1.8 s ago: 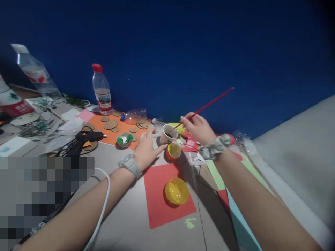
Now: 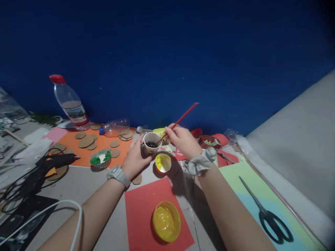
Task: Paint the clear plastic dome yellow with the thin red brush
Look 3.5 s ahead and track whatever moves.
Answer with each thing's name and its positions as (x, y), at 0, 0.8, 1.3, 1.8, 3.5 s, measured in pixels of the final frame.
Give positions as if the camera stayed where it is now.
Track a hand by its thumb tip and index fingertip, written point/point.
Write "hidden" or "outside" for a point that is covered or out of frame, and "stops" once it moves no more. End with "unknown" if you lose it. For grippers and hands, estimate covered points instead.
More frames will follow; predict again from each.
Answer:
thin red paintbrush: (177, 123) (173, 124) (185, 119) (172, 124) (170, 122)
left hand: (153, 154)/(149, 135) (154, 150)/(151, 144) stops
right hand: (167, 125)/(166, 133) (165, 130)/(164, 138) (172, 121)/(172, 131) (161, 130)/(161, 138) (160, 131)/(160, 138)

